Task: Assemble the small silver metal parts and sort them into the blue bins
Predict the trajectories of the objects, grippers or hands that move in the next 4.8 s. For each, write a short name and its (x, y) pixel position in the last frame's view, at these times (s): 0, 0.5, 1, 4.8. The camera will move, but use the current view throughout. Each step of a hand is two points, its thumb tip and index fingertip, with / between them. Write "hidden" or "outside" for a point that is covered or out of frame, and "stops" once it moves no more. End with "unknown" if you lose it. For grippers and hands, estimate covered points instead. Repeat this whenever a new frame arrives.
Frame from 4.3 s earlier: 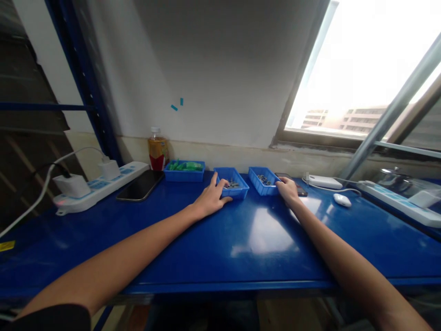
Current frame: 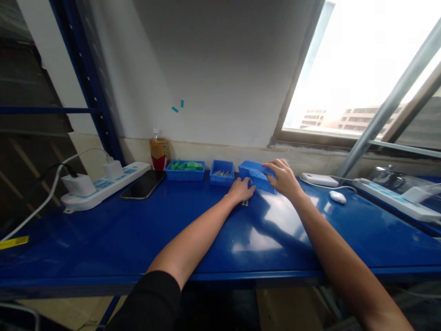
blue plastic bin: (258, 176) (261, 166) (257, 172) (257, 172)
blue plastic bin: (223, 173) (223, 173) (223, 168) (206, 177)
batch of silver metal cylinders: (223, 174) (223, 174) hidden (221, 207)
left hand: (256, 187)/(250, 182) (260, 195)/(254, 187) (239, 182)/(237, 177) (206, 195)/(217, 170)
right hand: (266, 174)/(260, 167) (273, 160)/(276, 157) unknown

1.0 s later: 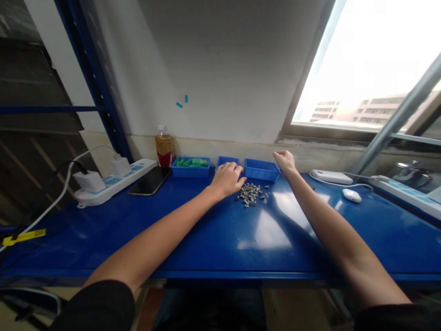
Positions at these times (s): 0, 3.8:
blue plastic bin: (228, 165) (211, 175)
left hand: (245, 180)/(243, 175) (211, 193)/(222, 168)

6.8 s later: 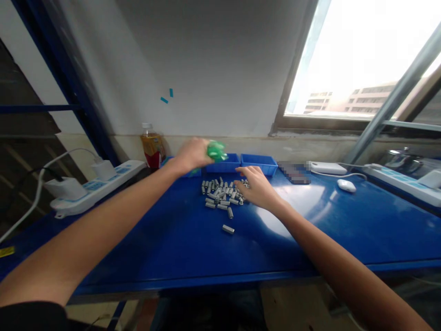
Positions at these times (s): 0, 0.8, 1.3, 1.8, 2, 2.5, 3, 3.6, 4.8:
large bunch of green plastic bags: (201, 167) (218, 184) (218, 184) (218, 184) (218, 184) (222, 185) (215, 192) stops
small bunch of green plastic bags: hidden hidden hidden hidden (190, 155) (243, 221) stops
right hand: (237, 182)/(234, 172) (236, 187)/(235, 179) (241, 187)/(240, 182) (240, 189)/(239, 182) (242, 187)/(240, 181) (234, 191)/(230, 184) (233, 178)/(235, 181) (232, 177)/(229, 189) (247, 188)/(235, 189)

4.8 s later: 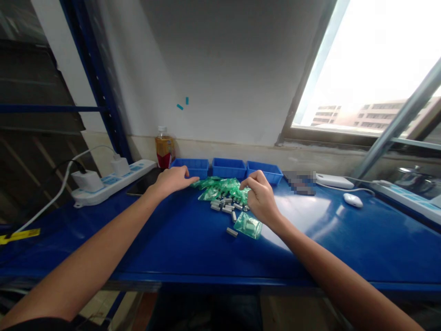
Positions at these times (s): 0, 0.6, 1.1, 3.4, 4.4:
small green plastic bag: hidden (232, 183) (234, 180) hidden (222, 175)
left hand: (199, 180)/(187, 176) (221, 184)/(230, 179) (226, 181)/(226, 181) (206, 186)/(203, 176) (219, 174)/(220, 175)
right hand: (253, 192)/(241, 192) (238, 180)/(234, 188) (236, 183)/(237, 186) outside/(253, 308) (226, 185)/(223, 179)

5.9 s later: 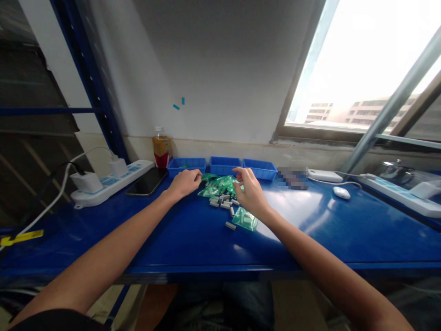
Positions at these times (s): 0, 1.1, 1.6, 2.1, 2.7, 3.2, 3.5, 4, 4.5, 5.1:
small green plastic bag: hidden (226, 178) (227, 181) (232, 180) (227, 185) (230, 180) (229, 180) (227, 188) (225, 181) hidden
left hand: (201, 178)/(202, 178) (227, 176)/(224, 176) (223, 175)/(219, 173) (224, 185)/(227, 185) (218, 168)/(219, 195) (222, 183)/(225, 180) (223, 182)/(229, 180) (229, 196)/(227, 188) (225, 177)/(223, 189) (208, 185)/(198, 187)
right hand: (234, 184)/(232, 173) (235, 180)/(243, 191) (235, 184)/(243, 193) (243, 167)/(238, 181) (237, 180)/(239, 189) (237, 172)/(228, 188) (228, 182)/(229, 180) (226, 192)/(223, 183) (230, 189)/(219, 187) (230, 186)/(228, 186)

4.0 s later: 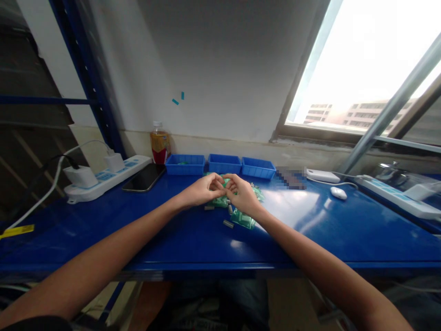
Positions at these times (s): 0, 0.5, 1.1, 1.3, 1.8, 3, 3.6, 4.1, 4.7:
small green plastic bag: hidden hidden hidden (209, 187) (230, 174) (211, 161) (179, 162) stops
small green plastic bag: hidden hidden hidden hidden hidden hidden hidden (212, 177) (228, 177)
left hand: (228, 194)/(225, 186) (223, 175)/(222, 187) (206, 182)/(196, 184) (209, 185)/(203, 181) (226, 184)/(223, 185) (203, 159)/(204, 166) (206, 175)/(207, 175) (210, 175)/(211, 175) (223, 179)/(228, 177)
right hand: (224, 190)/(221, 180) (229, 187)/(217, 184) (229, 184)/(226, 184) (227, 185)/(224, 187) (231, 176)/(232, 181) (231, 182)/(225, 169) (224, 189)/(221, 186) (219, 191)/(217, 190) (235, 170)/(233, 180)

